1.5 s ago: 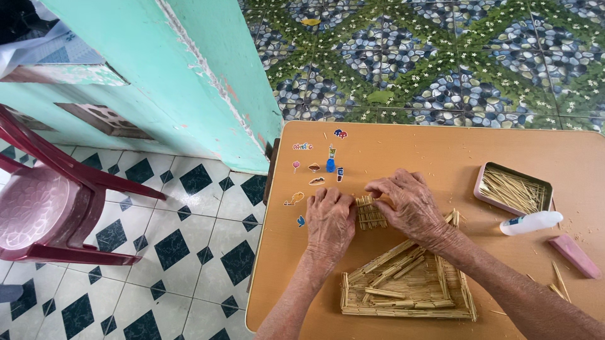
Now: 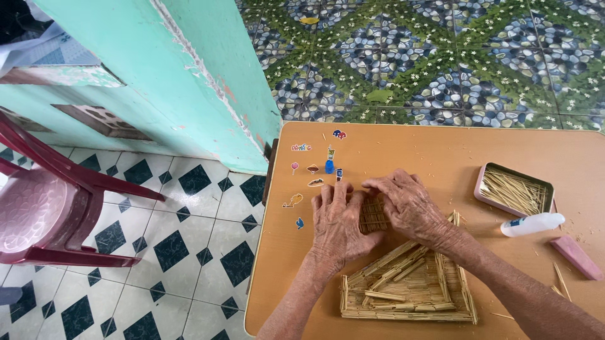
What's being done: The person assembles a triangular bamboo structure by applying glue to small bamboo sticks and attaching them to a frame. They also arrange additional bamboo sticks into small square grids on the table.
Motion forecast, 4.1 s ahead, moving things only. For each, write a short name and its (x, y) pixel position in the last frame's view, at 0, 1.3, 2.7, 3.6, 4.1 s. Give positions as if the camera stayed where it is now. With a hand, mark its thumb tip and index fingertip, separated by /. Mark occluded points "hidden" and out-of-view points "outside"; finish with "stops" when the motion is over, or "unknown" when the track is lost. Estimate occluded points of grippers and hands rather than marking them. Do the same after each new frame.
left hand: (378, 231)/(366, 201) (371, 232)/(362, 202) (347, 231)/(346, 220) (345, 220)/(348, 221) (345, 221)/(348, 222)
right hand: (386, 197)/(363, 181) (385, 229)/(365, 188) (406, 216)/(391, 209) (405, 213)/(389, 210) (403, 212)/(392, 212)

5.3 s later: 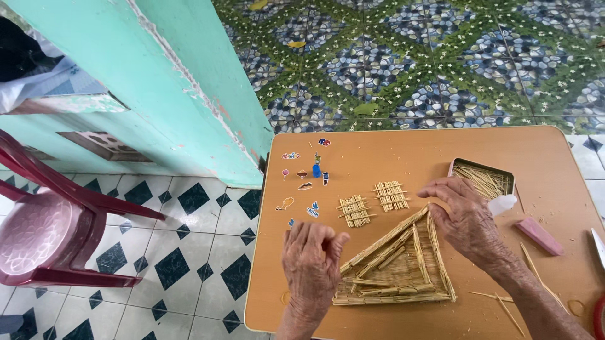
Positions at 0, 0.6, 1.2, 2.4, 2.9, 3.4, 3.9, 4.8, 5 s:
small bundle of short bamboo sticks: (372, 282) (372, 282) (373, 273) (371, 261) (360, 262) (356, 256) (358, 252) (345, 262) (343, 264)
left hand: (348, 234)/(330, 245) (319, 304)/(313, 281) (330, 305)/(334, 304) (367, 283)/(366, 266) (364, 269)/(365, 263) (362, 257)/(358, 252) (359, 253)/(355, 250) (330, 265)/(335, 249) (336, 271)/(343, 261)
right hand: (434, 203)/(421, 193) (426, 279)/(418, 264) (373, 272)/(380, 269) (382, 266)/(381, 265) (370, 273)/(370, 274) (356, 273)/(359, 267) (349, 272)/(351, 263) (345, 267)/(352, 265) (348, 267)/(344, 263)

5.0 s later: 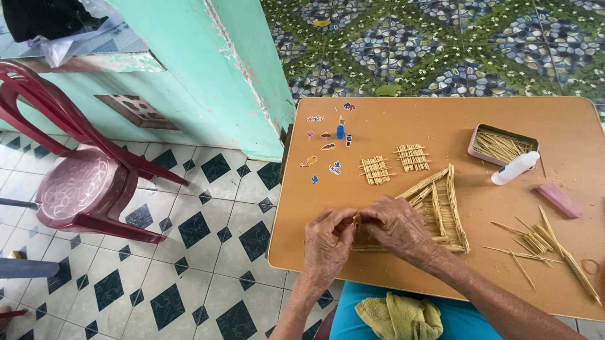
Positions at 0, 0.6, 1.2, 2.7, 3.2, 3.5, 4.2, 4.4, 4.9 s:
left hand: (350, 222)/(357, 212) (359, 217)/(361, 213) (361, 217)/(362, 215) (356, 217)/(359, 216) (359, 218)/(361, 214) (358, 219)/(361, 210) (355, 223)/(352, 215) (356, 223)/(352, 218) (357, 228)/(350, 223)

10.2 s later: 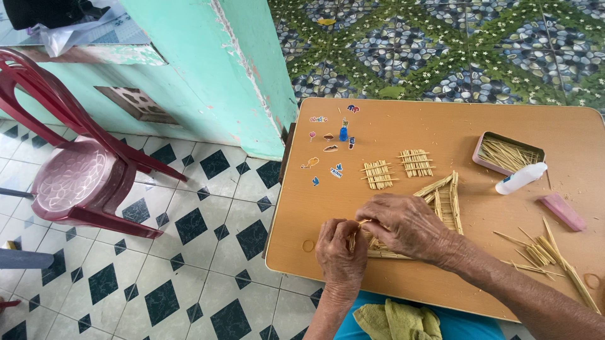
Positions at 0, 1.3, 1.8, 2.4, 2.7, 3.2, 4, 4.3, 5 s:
left hand: (355, 228)/(356, 228) (356, 226)/(355, 231) (355, 227)/(357, 228) (359, 234)/(360, 228) (358, 235)/(358, 229) (348, 245)/(350, 232) (352, 238)/(351, 231) (350, 232)/(352, 233) (348, 233)/(351, 231)

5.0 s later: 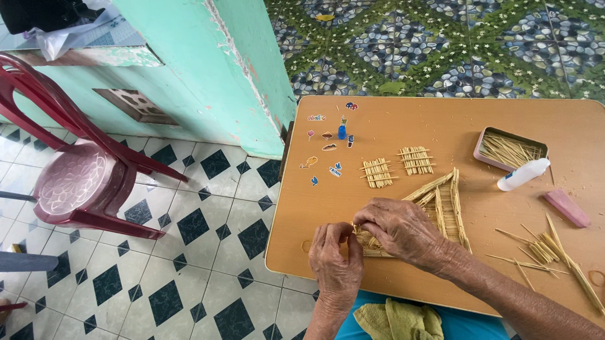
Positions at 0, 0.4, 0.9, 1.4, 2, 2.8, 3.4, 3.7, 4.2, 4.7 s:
small bundle of short bamboo sticks: (355, 228) (355, 228) (359, 230) (366, 230) hidden hidden hidden hidden hidden (375, 231)
left hand: (347, 234)/(350, 232) (352, 231)/(351, 229) (352, 226)/(351, 217) (354, 229)/(350, 217) (363, 232)/(360, 221) (353, 226)/(363, 220) (356, 231)/(358, 227) (356, 230)/(360, 224) (353, 237)/(360, 226) (352, 233)/(358, 221)
right hand: (363, 222)/(358, 223) (362, 226)/(354, 224) (365, 224)/(353, 224) (367, 231)/(367, 227) (358, 237)/(355, 227) (355, 230)/(355, 228) (361, 233)/(361, 222) (362, 234)/(362, 220) (367, 229)/(365, 222) (359, 230)/(360, 219)

